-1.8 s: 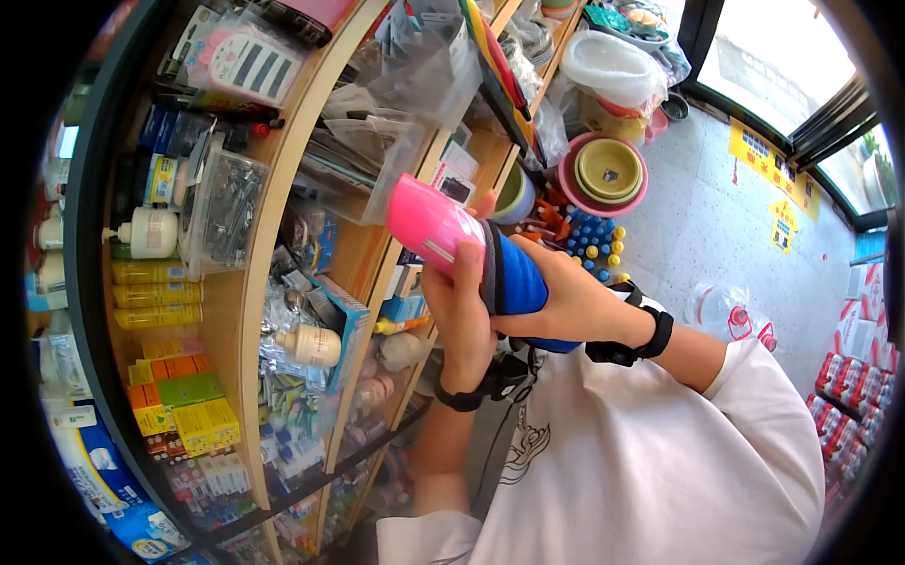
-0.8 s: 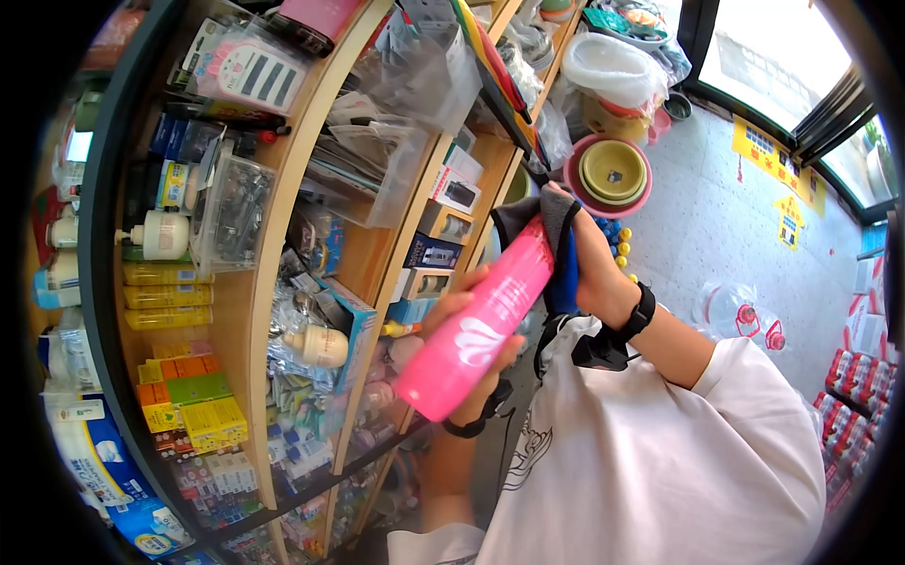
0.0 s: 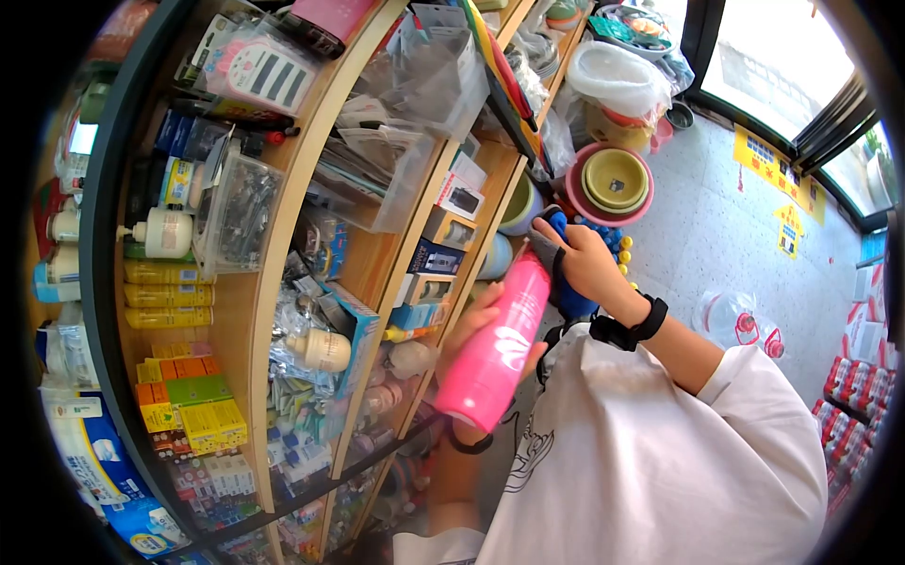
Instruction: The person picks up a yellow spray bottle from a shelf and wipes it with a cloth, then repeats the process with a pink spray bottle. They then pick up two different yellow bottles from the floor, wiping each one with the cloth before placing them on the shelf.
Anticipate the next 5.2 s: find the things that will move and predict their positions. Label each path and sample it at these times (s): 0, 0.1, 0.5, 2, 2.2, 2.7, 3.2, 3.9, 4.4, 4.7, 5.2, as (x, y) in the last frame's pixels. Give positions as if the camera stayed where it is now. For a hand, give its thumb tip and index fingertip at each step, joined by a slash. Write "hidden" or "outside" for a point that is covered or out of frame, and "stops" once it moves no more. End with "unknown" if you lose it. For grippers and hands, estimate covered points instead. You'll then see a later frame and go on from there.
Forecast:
pink spray can: (498, 343) (498, 348) (514, 326) (510, 334) (511, 325) (514, 346) (473, 320) (224, 379) (176, 369) (170, 353) (171, 339)
blue and gray cloth: (560, 261) (562, 258) (550, 242) (559, 242) (554, 238) (547, 251) (545, 244) (550, 258) (530, 279) (521, 288) (534, 266)
left hand: (541, 340)/(483, 306) (545, 352)/(494, 312) (552, 326)/(510, 301) (555, 342)/(513, 299) (554, 326)/(509, 291) (553, 343)/(512, 305) (521, 327)/(461, 299) (187, 371)/(187, 353) (148, 355)/(149, 357) (147, 333)/(143, 338) (158, 329)/(157, 338)
right hand: (533, 241)/(556, 236) (542, 227)/(549, 239) (540, 218)/(534, 210) (554, 216)/(538, 219) (554, 215)/(540, 210) (546, 234)/(547, 237) (552, 222)/(537, 206) (546, 222)/(532, 221) (521, 244)/(509, 255) (511, 255)/(496, 259) (526, 238)/(515, 241)

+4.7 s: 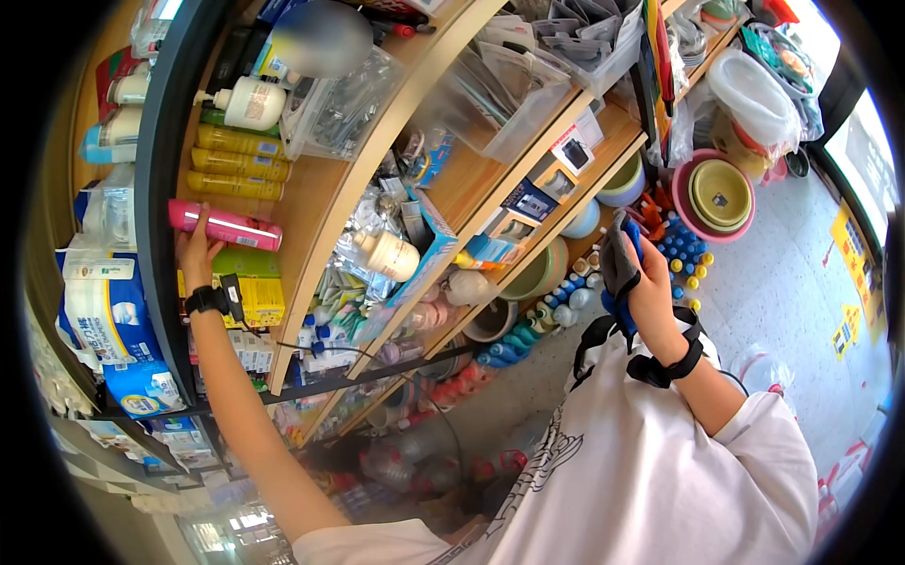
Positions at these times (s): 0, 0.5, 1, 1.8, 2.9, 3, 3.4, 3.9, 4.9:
blue and gray cloth: (619, 271) (638, 254) (632, 245) (631, 242) (668, 247) (696, 255) (727, 324) (704, 344) (679, 359)
left hand: (206, 200)/(200, 203) (220, 196)/(216, 204) (220, 196)/(208, 207) (222, 213)/(214, 219) (246, 222)/(259, 210) (246, 241)/(263, 221) (629, 282)/(638, 265) (656, 301)/(652, 300) (703, 309)/(704, 297)
right hand: (623, 235)/(605, 232) (641, 224)/(628, 222) (637, 212)/(623, 211) (639, 206)/(625, 204) (685, 206)/(673, 200) (720, 219)/(711, 209) (748, 301)/(745, 296) (705, 339)/(715, 346) (688, 366)/(689, 367)

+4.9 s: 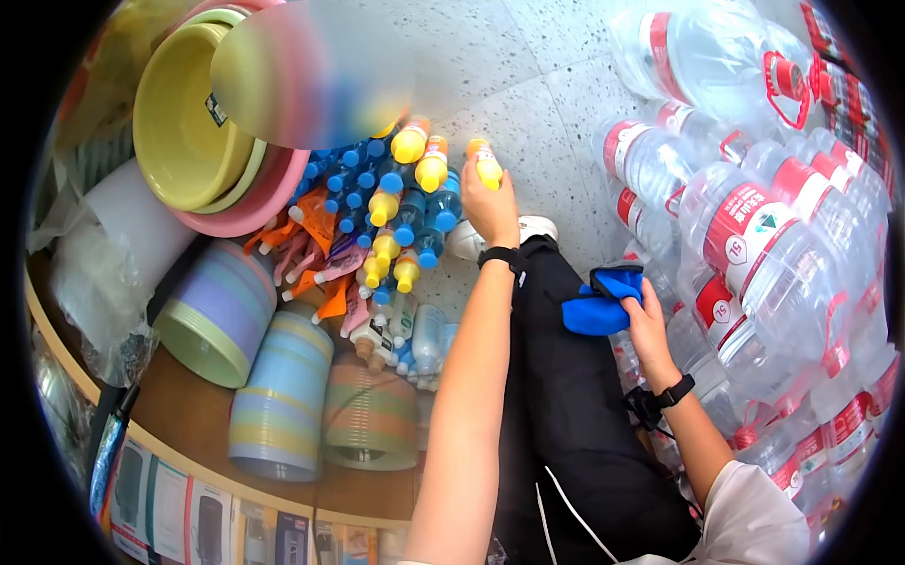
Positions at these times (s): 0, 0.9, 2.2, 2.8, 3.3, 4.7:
yellow and orange bottle: (485, 165) outside hidden hidden hidden hidden
left hand: (502, 165)/(471, 152) outside unknown

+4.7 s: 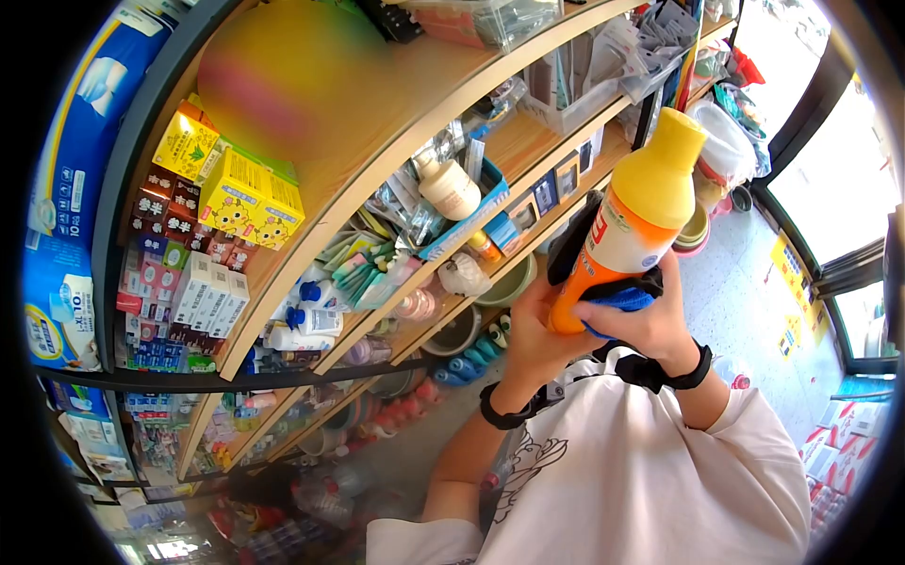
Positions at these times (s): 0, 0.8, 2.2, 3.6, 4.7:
blue and gray cloth: (611, 290) (667, 270) (660, 285) (603, 252) (609, 347)
yellow and orange bottle: (629, 226) (683, 207) (592, 274) (559, 323) (554, 286)
left hand: (613, 327)/(585, 264) (601, 313)/(596, 249) (435, 360)/(577, 213) (638, 323)/(557, 260) (532, 253)/(528, 194)
right hand: (577, 311)/(600, 222) (622, 300)/(624, 197) (685, 275)/(652, 235) (596, 287)/(588, 221) (601, 321)/(551, 298)

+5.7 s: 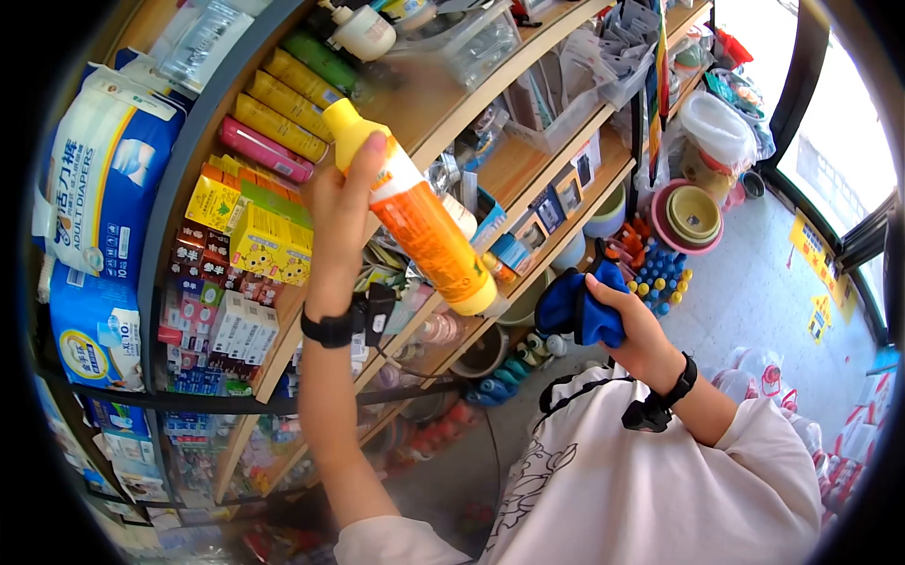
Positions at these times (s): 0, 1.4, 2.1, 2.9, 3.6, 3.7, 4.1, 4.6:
blue and gray cloth: (583, 305) (689, 300) (684, 294) (742, 321) (718, 343) (711, 350) (705, 358) (712, 350)
yellow and orange bottle: (410, 209) (332, 72) (333, 74) (346, 60) stops
left hand: (373, 140)/(382, 145) (323, 31)/(310, 48) (334, 53)/(325, 62) (379, 136)/(389, 126) (691, 290)/(676, 286) (694, 295)/(680, 285) (687, 302)/(679, 292) (695, 308)/(691, 298)
right hand: (592, 272)/(582, 277) (695, 287)/(687, 287) (689, 280)/(684, 283) (766, 304)/(752, 310) (727, 339)/(718, 344) (719, 347)/(711, 351) (712, 357)/(704, 359) (723, 350)/(712, 350)

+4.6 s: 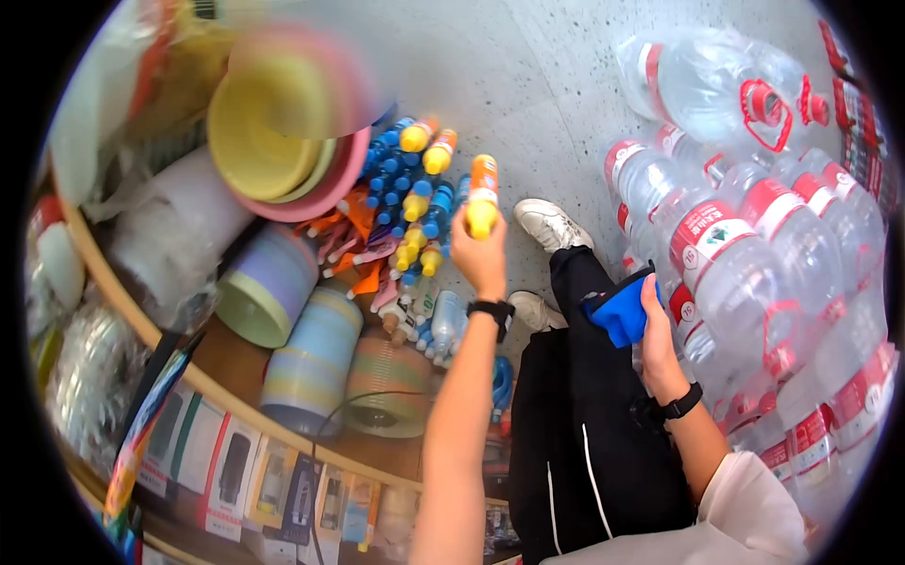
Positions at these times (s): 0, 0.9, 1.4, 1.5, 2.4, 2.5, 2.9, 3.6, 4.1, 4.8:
blue and gray cloth: (622, 308) hidden hidden hidden hidden hidden hidden hidden hidden outside

